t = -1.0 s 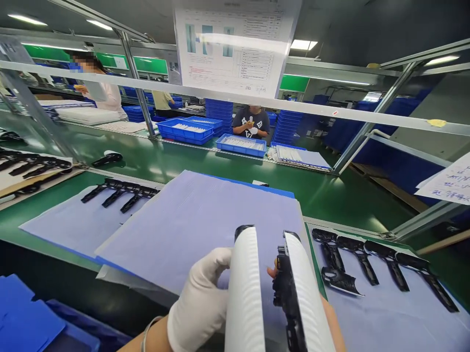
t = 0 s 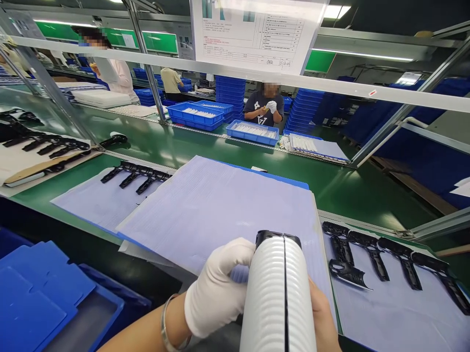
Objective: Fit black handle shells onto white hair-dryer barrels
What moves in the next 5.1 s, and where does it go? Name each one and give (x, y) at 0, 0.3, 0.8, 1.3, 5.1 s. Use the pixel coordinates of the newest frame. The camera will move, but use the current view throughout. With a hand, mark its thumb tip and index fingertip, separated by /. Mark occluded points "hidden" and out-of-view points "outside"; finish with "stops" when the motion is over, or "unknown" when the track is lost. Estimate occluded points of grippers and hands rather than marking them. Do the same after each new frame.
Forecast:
white and black hair-dryer shell half: (263, 296) (264, 300) (284, 304) (253, 299) (261, 246)
white and black hair-dryer shell half: (300, 296) (300, 300) (317, 303) (287, 300) (264, 214)

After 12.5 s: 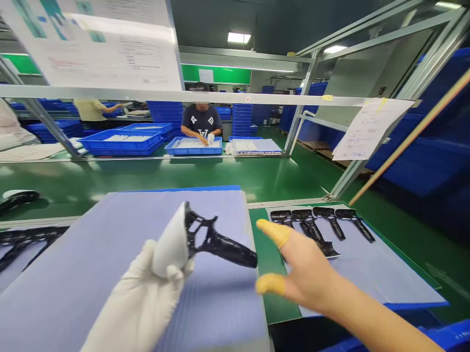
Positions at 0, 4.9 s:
left hand: (165, 245)/(183, 236) (47, 235)/(59, 230)
right hand: (259, 274)/(260, 224) (228, 210)/(231, 211)

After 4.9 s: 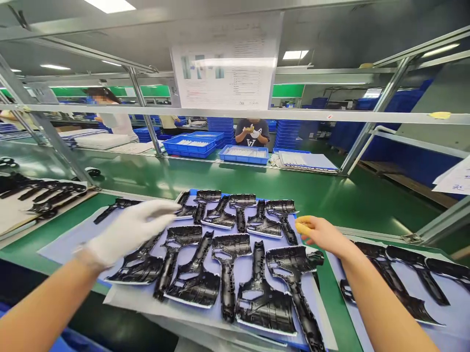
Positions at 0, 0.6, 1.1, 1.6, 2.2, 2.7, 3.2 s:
white and black hair-dryer shell half: (263, 223) (264, 209) (200, 227) (231, 346) outside outside (249, 343)
white and black hair-dryer shell half: (283, 214) (284, 215) (319, 213) (304, 263) outside outside outside
left hand: (184, 211)/(182, 208) (274, 208)/(272, 205) (221, 250)/(217, 245) (236, 339)/(227, 326) outside outside outside/(214, 295)
right hand: (294, 224)/(294, 226) (282, 220)/(285, 222) (318, 228)/(313, 229) unknown

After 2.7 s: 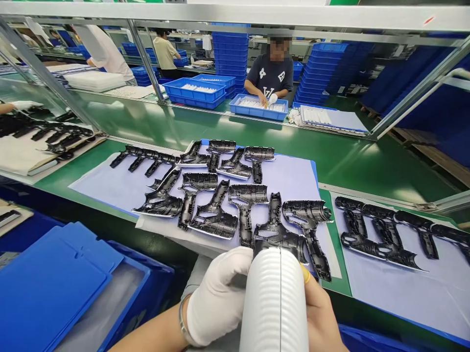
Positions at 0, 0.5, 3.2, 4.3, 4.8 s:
white and black hair-dryer shell half: (262, 298) (272, 268) (254, 247) (281, 290) (291, 316)
white and black hair-dryer shell half: (294, 298) (253, 274) (248, 215) (280, 254) (290, 279)
left hand: (265, 282)/(261, 287) (269, 303)/(241, 230) (236, 325)/(228, 217) (256, 343)/(240, 235) (253, 274)/(258, 242)
right hand: (269, 305)/(277, 264) (267, 299)/(252, 261) unknown

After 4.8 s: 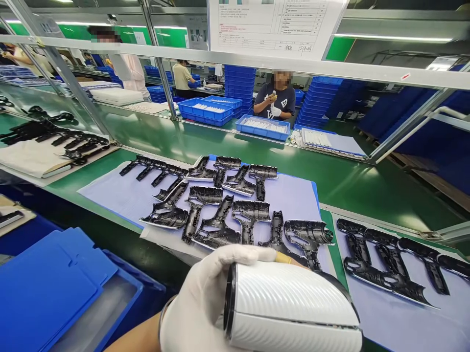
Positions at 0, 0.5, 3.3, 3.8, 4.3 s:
white and black hair-dryer shell half: (292, 334) (299, 342) (343, 168) (321, 180) (315, 179)
white and black hair-dryer shell half: (292, 293) (296, 306) (344, 155) (322, 176) (317, 176)
left hand: (259, 288)/(263, 259) outside/(258, 266) (274, 247)/(280, 242) unknown

